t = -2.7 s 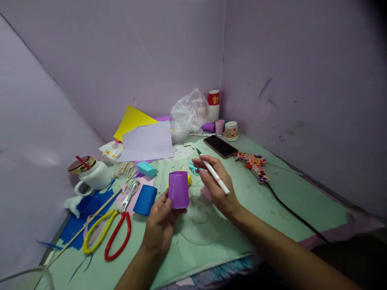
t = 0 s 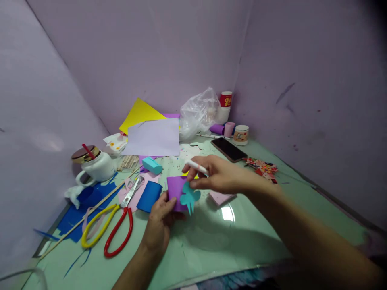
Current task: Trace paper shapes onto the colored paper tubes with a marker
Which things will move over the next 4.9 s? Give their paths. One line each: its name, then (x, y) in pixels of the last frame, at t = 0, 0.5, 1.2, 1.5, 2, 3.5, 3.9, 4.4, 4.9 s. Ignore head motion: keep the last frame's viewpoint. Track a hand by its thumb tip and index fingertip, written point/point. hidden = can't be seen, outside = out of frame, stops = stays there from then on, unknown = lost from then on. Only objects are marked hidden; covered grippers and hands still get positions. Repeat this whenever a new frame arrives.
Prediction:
purple paper tube: (178, 193) (182, 196) (180, 203) (182, 202) (178, 198) (182, 198) (182, 197) (184, 199) (183, 201)
white marker pen: (197, 167) (193, 174) (193, 180) (191, 181) (189, 188) (199, 176) (231, 169) (212, 177) (200, 190)
left hand: (178, 196)/(179, 186) (183, 199)/(183, 185) (184, 197)/(181, 191) (186, 198)/(183, 191) (185, 195)/(181, 187) (186, 197)/(183, 189) (185, 197)/(182, 190) (187, 198)/(184, 191) (187, 194)/(185, 193)
right hand: (192, 185)/(190, 183) (187, 186)/(183, 184) (186, 197)/(182, 183) (189, 195)/(182, 180) (190, 196)/(181, 180) (184, 192)/(187, 188) (225, 146)/(208, 162) (194, 176)/(191, 170) (187, 193)/(184, 186)

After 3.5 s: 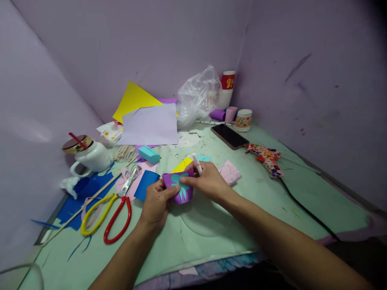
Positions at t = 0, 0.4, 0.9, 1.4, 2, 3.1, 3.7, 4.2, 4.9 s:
white marker pen: (197, 164) (231, 155) (211, 164) (198, 178) (218, 159) (206, 173) (206, 172) (207, 170) (210, 168)
left hand: (183, 185)/(180, 178) (182, 185)/(179, 178) (184, 187)/(181, 180) (183, 183)/(182, 181) (182, 179)/(182, 182) (185, 182)/(184, 190) (185, 180)/(183, 191) (183, 181)/(183, 189) (182, 180)/(182, 186)
right hand: (181, 180)/(184, 176) (225, 129)/(206, 148) (191, 164)/(188, 158) (184, 181)/(181, 174) (199, 155)/(189, 155) (181, 178)/(184, 182) (182, 175)/(183, 178) (185, 172)/(185, 175) (187, 171)/(188, 175)

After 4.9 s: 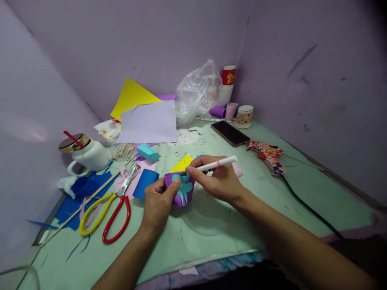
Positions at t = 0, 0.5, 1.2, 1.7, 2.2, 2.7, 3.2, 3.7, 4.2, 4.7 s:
left hand: (181, 179)/(182, 185) (181, 179)/(181, 183) (177, 177)/(177, 178) stops

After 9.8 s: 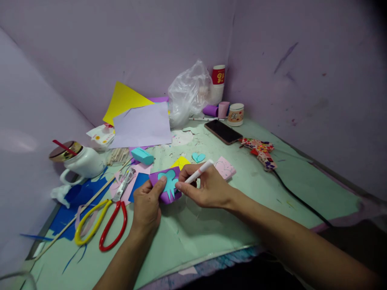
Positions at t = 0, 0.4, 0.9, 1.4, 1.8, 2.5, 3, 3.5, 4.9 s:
white marker pen: (195, 175) (193, 178) (198, 176) (196, 178) (195, 179) (194, 182) (195, 183) (196, 179) (194, 186)
left hand: (169, 176)/(166, 179) (169, 177)/(166, 178) (168, 177)/(167, 182) (168, 178)/(168, 185) (168, 178)/(168, 188) (168, 177)/(167, 180) (167, 177)/(165, 180) (168, 177)/(168, 183) (168, 178)/(167, 184)
right hand: (176, 184)/(181, 188) (176, 190)/(182, 194) (177, 184)/(182, 188) (176, 186)/(181, 191) (176, 186)/(181, 190) (177, 190)/(181, 195) (176, 194)/(183, 198) (176, 186)/(181, 191) (173, 196)/(181, 201)

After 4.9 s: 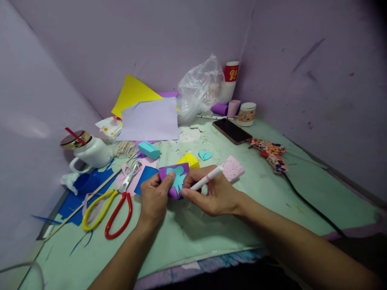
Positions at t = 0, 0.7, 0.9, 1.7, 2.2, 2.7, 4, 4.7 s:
white marker pen: (203, 182) (204, 179) (204, 179) (203, 181) (220, 162) (203, 164) (214, 164) (205, 172)
left hand: (176, 172)/(174, 178) (175, 172)/(174, 184) (175, 173)/(174, 185) (174, 173)/(174, 182) (174, 172)/(175, 176) (176, 173)/(177, 179) (183, 183)/(179, 173) (184, 182)/(179, 174)
right hand: (182, 190)/(188, 196) (182, 184)/(185, 188) (181, 184)/(185, 188) (182, 188)/(187, 193) (192, 166)/(196, 169) (187, 170)/(185, 154) (191, 168)/(187, 172) (182, 176)/(182, 181)

